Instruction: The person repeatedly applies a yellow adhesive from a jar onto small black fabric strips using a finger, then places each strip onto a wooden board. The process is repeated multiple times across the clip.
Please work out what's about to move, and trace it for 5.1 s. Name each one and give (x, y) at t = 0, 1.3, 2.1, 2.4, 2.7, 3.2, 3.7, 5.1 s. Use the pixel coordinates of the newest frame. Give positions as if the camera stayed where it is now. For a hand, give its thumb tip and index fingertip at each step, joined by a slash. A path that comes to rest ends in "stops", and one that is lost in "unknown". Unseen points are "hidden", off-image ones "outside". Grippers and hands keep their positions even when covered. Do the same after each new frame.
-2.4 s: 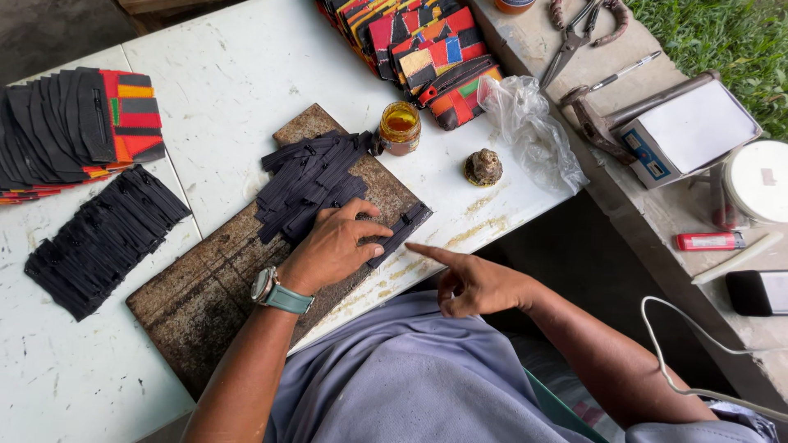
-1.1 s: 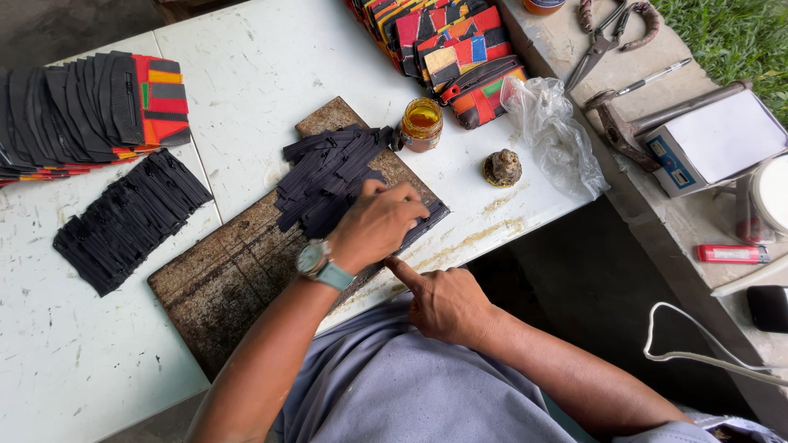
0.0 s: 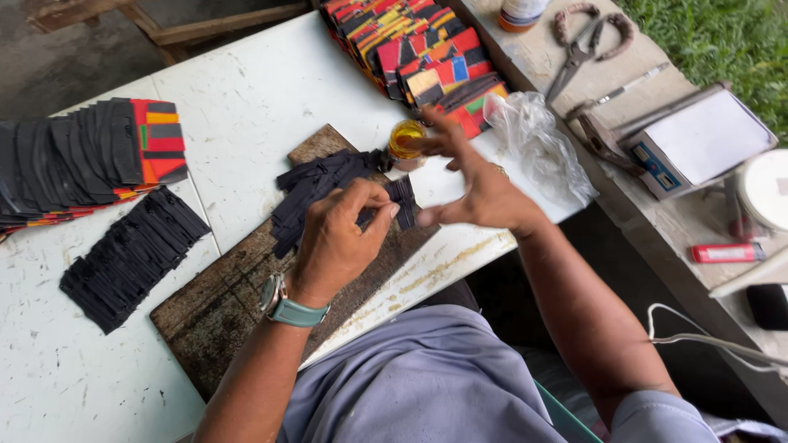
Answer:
black fabric zipper strip: (396, 204) (405, 243) (403, 245) (401, 244) (401, 246) (406, 252) (413, 251) (399, 248)
left hand: (393, 209)/(380, 201) (384, 261)/(365, 244) (382, 259)/(363, 243) (380, 259)/(360, 243) (379, 260)/(360, 244) (386, 264)/(370, 253) (394, 264)/(378, 253) (383, 259)/(367, 250)
right hand: (420, 225)/(428, 112) (437, 222)/(436, 179) (453, 250)/(432, 211) (457, 257)/(442, 219) (437, 269)/(424, 235) (431, 149)/(406, 144) (441, 146)/(415, 147) (453, 297)/(432, 223)

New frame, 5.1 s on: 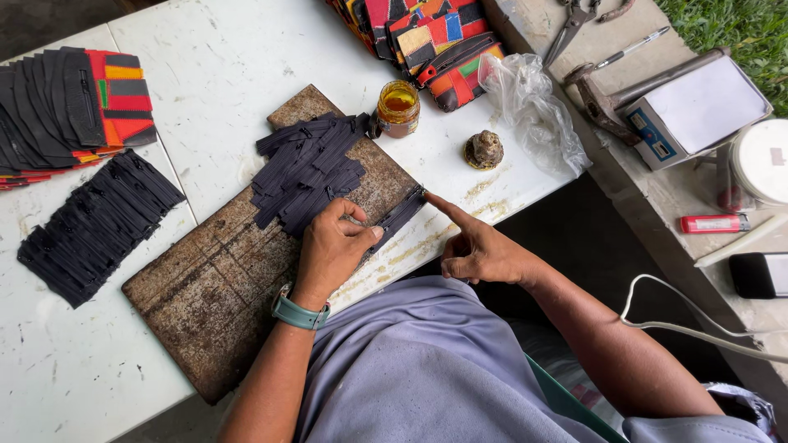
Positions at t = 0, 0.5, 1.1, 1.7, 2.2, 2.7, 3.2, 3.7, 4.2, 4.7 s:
black fabric zipper strip: (395, 219) (399, 218) (395, 219) (396, 220) (396, 221) (394, 221) (225, 220) outside (19, 298) hidden
left hand: (379, 231)/(362, 220) (380, 230)/(362, 219) (376, 229)/(359, 219) (377, 230)/(360, 218) (377, 230)/(360, 220) (374, 232)/(356, 220) (213, 235)/(194, 238) outside outside outside
right hand: (451, 269)/(430, 193) (437, 292)/(405, 221) (418, 307)/(389, 235) (447, 257)/(424, 202) (423, 275)/(398, 228) (433, 255)/(411, 214) (447, 226)/(446, 189) (443, 211)/(450, 166) (442, 210)/(447, 166) (432, 213)/(435, 174)

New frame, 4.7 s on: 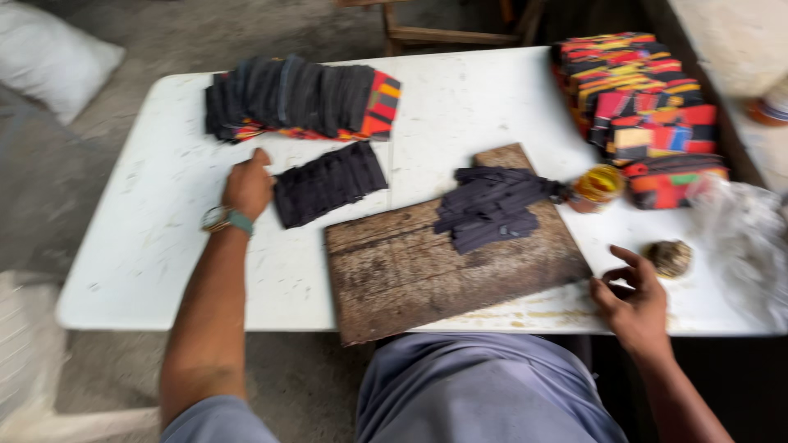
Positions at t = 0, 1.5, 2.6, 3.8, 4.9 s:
black fabric zipper strip: hidden (496, 166) (574, 260) (561, 268) (561, 268)
left hand: (264, 180)/(266, 164) (488, 176)/(486, 163) (559, 268)/(556, 261) (516, 259)/(508, 246) (535, 262)/(535, 255)
right hand: (591, 282)/(609, 249) (634, 186)/(592, 183) (625, 294)/(600, 257) (647, 194)/(615, 168) (654, 222)/(620, 190)

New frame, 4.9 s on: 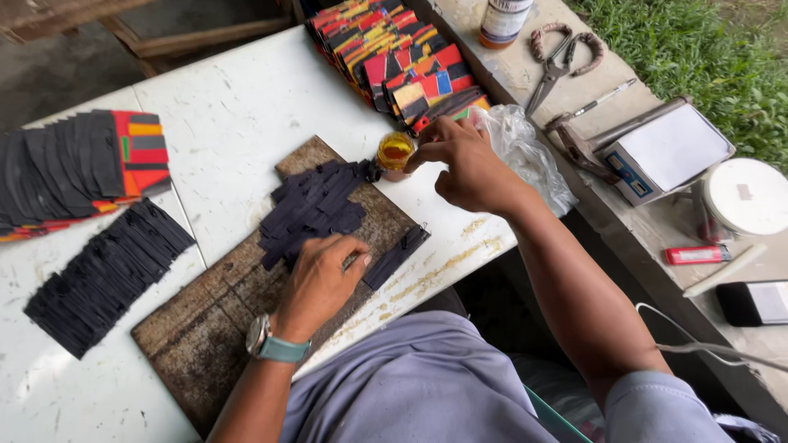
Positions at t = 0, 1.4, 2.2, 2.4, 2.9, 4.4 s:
left hand: (369, 258)/(366, 251) (374, 267)/(381, 253) (382, 249)/(386, 238) (399, 237)/(411, 232) (401, 235)/(394, 237) (374, 266)/(352, 252)
right hand: (444, 179)/(405, 161) (422, 324)/(391, 263) (439, 231)/(429, 205) (422, 177)/(411, 151) (409, 162)/(399, 147) (416, 232)/(425, 179)

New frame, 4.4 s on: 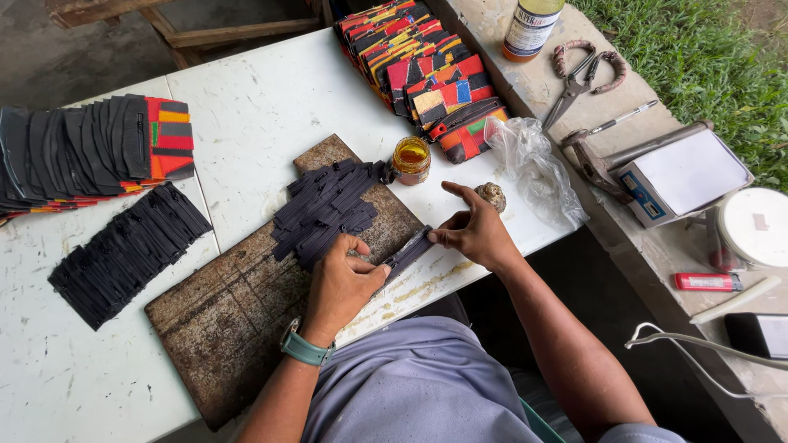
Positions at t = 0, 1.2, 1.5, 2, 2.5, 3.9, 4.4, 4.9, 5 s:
right hand: (430, 237)/(442, 186) (455, 285)/(448, 231) (446, 279)/(431, 232) (458, 265)/(458, 226) (430, 287)/(429, 244) (457, 277)/(426, 213) (438, 330)/(413, 257) (412, 348)/(398, 266) (411, 346)/(399, 266)

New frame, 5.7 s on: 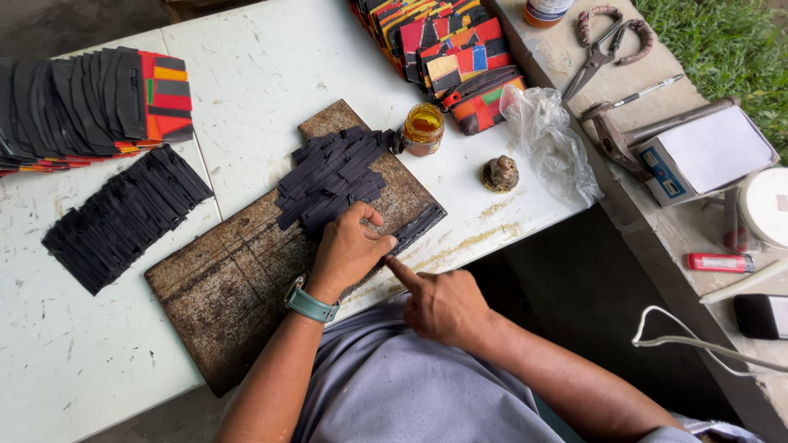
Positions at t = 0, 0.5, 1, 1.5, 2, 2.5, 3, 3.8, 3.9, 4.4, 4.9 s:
black fabric zipper strip: (415, 229) (414, 232) (366, 211) (35, 247) (12, 295) (15, 282) (176, 182) (187, 176) (185, 177) hidden hidden
left hand: (392, 240)/(376, 225) (392, 241)/(376, 225) (354, 226)/(344, 217) (13, 260)/outside outside outside (157, 182)/(142, 165) (157, 154)/(153, 142) (156, 156)/(151, 143) (235, 150)/(214, 146) (370, 162)/(356, 164)
right hand: (420, 300)/(395, 254) (455, 255)/(446, 202) (465, 236)/(464, 193) (452, 226)/(461, 183) (447, 228)/(460, 182) (452, 226)/(472, 175) (451, 230)/(469, 176) (449, 231)/(463, 181) (448, 232)/(462, 182) (468, 175)/(474, 134) (426, 161)/(421, 123)

